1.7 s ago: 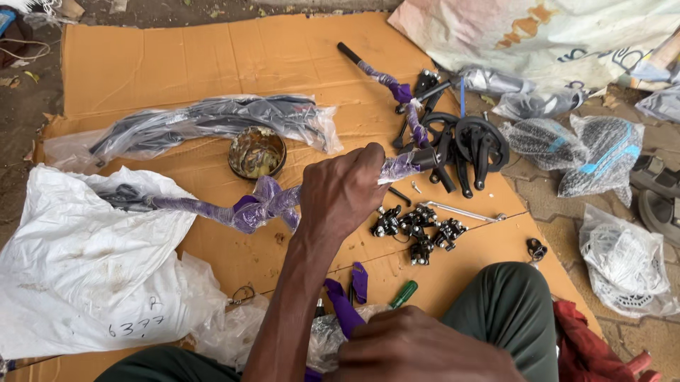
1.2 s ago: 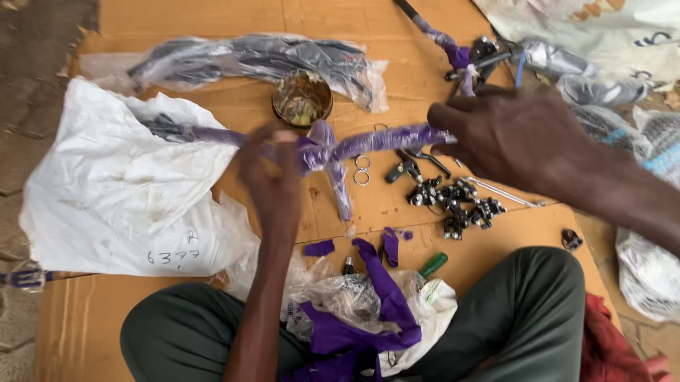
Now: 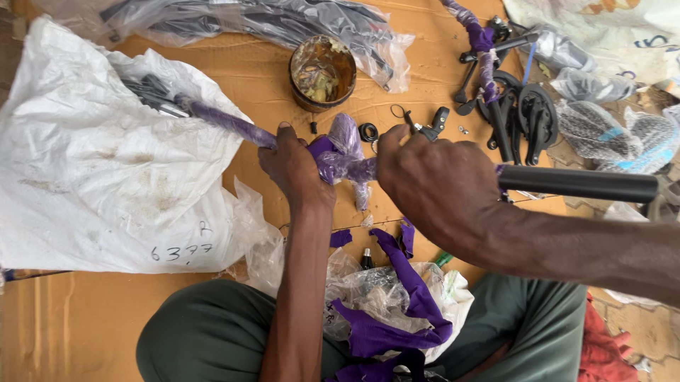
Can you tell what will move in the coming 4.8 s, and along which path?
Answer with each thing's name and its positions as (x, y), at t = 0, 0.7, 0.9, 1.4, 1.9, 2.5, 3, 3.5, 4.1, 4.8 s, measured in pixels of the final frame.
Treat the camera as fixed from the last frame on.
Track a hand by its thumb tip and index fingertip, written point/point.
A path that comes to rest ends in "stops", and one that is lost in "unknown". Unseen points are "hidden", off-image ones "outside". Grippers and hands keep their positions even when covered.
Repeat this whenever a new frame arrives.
purple-wrapped bicycle handlebar: (335, 167) (339, 169) (352, 168) (348, 189) (375, 196) (410, 185) (379, 127) (349, 110) (384, 105) (383, 103)
left hand: (282, 124)/(283, 130) (283, 126)/(288, 136) (292, 120)/(298, 132) (283, 148)/(282, 148) (343, 133)/(313, 138) (438, 197)/(460, 161) (384, 159)/(392, 130) (344, 128)/(337, 89) (513, 130)/(506, 121) (519, 116)/(521, 103)
right hand: (419, 167)/(410, 138) (356, 224)/(381, 203) (427, 219)/(410, 152) (435, 190)/(431, 169) (415, 276)/(435, 278) (539, 206)/(595, 175) (554, 226)/(556, 203) (525, 168)/(548, 125) (570, 143)/(597, 128) (565, 141)/(588, 134)

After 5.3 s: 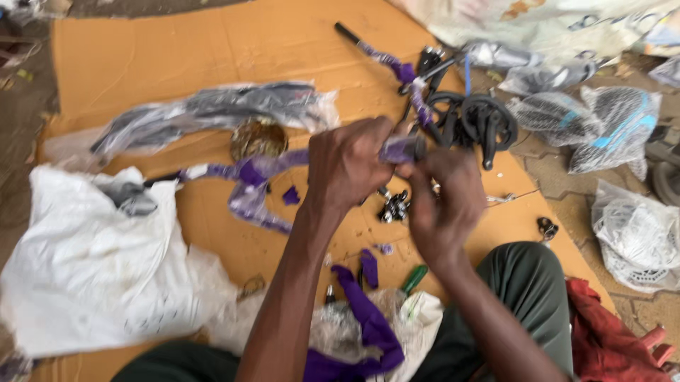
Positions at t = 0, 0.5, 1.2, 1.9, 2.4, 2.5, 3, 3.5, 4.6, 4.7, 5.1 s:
left hand: (411, 142)/(387, 136) (372, 147)/(361, 139) (283, 185)/(243, 158) (282, 193)/(251, 168) (282, 198)/(250, 173) (280, 197)/(250, 172) (274, 190)/(249, 169) (271, 185)/(243, 159) stops
right hand: (404, 166)/(414, 166) (389, 171)/(401, 134) (368, 178)/(379, 166) (296, 209)/(320, 198) (299, 212)/(324, 201) (274, 208)/(290, 203) (285, 199)/(293, 193) (375, 215)/(362, 205) (324, 176)/(301, 170) (328, 172)/(303, 163) (405, 215)/(411, 181)

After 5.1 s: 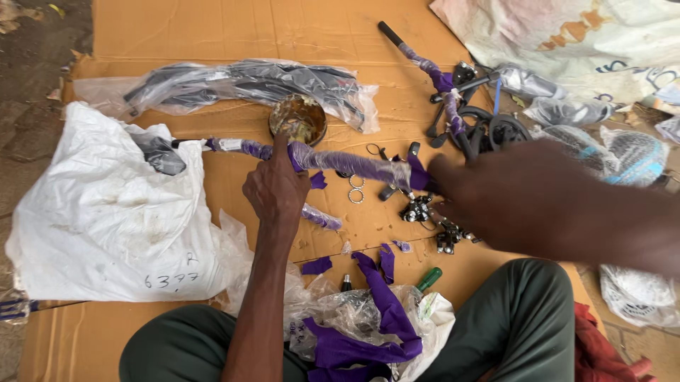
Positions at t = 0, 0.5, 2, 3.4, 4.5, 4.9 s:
purple-wrapped bicycle handlebar: (303, 157) (307, 152) (306, 149) (308, 153) (327, 171) (325, 124)
left hand: (301, 174)/(279, 139) (309, 170)/(288, 138) (314, 168)/(293, 134) (316, 172)/(298, 142) (320, 179)/(310, 149) (349, 124)/(307, 107)
right hand: (457, 216)/(462, 184) (401, 166)/(399, 151) (422, 138)/(430, 117) (357, 164)/(360, 154) (379, 230)/(387, 243) (415, 235)/(415, 238)

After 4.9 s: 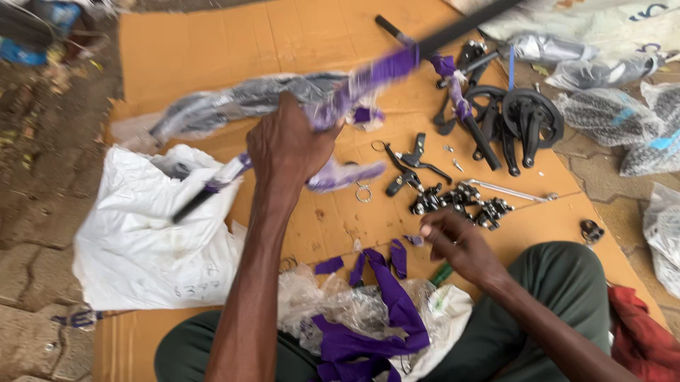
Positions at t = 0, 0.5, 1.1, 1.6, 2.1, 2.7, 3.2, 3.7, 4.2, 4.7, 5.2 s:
purple-wrapped bicycle handlebar: (317, 133) (317, 137) (297, 138) (268, 156) (259, 156) (261, 156) (272, 159) (271, 163) (280, 166) (269, 168) (283, 166)
left hand: (340, 129)/(298, 119) (312, 84)/(307, 112) (293, 89)/(281, 99) (282, 91)/(275, 113) (265, 91)/(261, 135) (228, 76)/(264, 117) (256, 70)/(278, 126) (269, 69)/(275, 126) (307, 110)/(286, 144) (284, 100)/(265, 141) (306, 105)/(279, 146)
right hand: (425, 229)/(427, 232) (378, 168)/(379, 132) (345, 144)/(341, 125) (378, 227)/(368, 201) (305, 186)/(290, 185) (291, 160)/(286, 148) (297, 163)/(279, 144) (297, 174)/(299, 150) (296, 194)/(295, 173) (292, 193)/(290, 179) (291, 194)/(315, 193)

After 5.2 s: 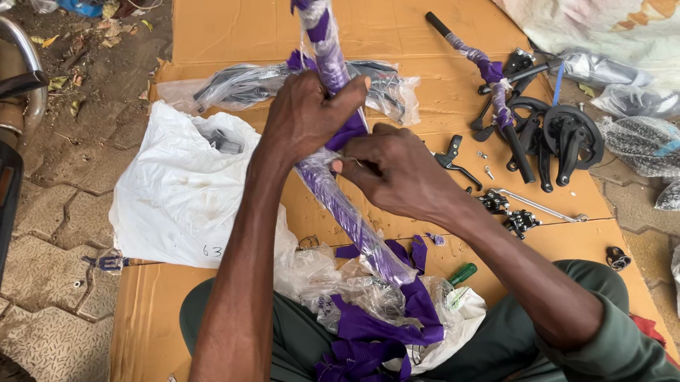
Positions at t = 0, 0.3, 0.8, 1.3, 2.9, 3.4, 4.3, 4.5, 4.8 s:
purple-wrapped bicycle handlebar: (331, 143) (336, 117) (338, 126) (297, 129) (317, 142) (303, 130) (311, 99) (306, 115) (294, 141)
clear plastic wrapping film: (345, 207) (378, 169) (368, 132) (356, 146) (471, 94) (417, 107) (368, 206) (399, 179) (432, 87)
purple cloth strip: hidden hidden hidden hidden (378, 165) (372, 145) (357, 57) (362, 85) (349, 192)
left hand: (364, 86)/(328, 123) (351, 51)/(340, 89) (343, 60)/(343, 89) (283, 69)/(288, 86) (325, 94)/(328, 107) (308, 81)/(313, 88) (273, 27)/(284, 74) (282, 46)/(294, 77) (314, 86)/(317, 106)
right hand: (337, 170)/(359, 174) (361, 297)/(370, 293) (366, 152)/(372, 115) (370, 182)/(363, 173) (502, 71)/(484, 63) (468, 109)/(468, 95) (378, 238)/(378, 228) (403, 181)/(398, 177) (479, 68)/(466, 59)

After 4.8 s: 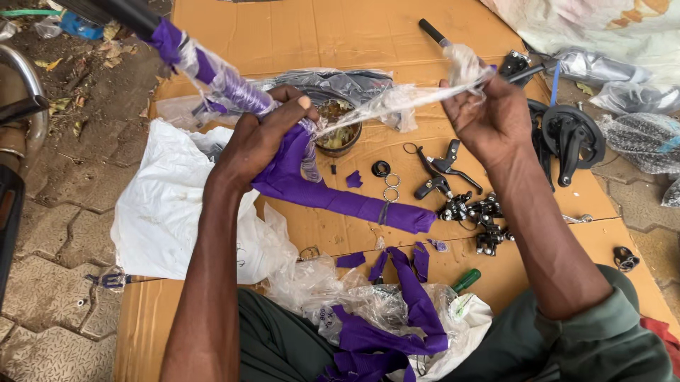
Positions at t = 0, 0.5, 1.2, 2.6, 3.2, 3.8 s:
purple-wrapped bicycle handlebar: (289, 154) (301, 160) (273, 133) (315, 142) (288, 124) (310, 125)
clear plastic wrapping film: (425, 93) (347, 160) (381, 313) hidden hidden hidden
purple cloth strip: (345, 202) (363, 206) (299, 189) (322, 218) (315, 176) (359, 151)
left hand: (306, 99)/(310, 118) (331, 112)/(325, 98) (288, 90)/(276, 104) (349, 92)/(322, 118) (299, 73)/(295, 96) (316, 54)/(308, 79)
right hand: (471, 73)/(457, 64) (347, 141)/(335, 127) (397, 304)/(368, 302) (365, 243)/(353, 231) (463, 359)/(466, 361) (415, 172)/(419, 159)

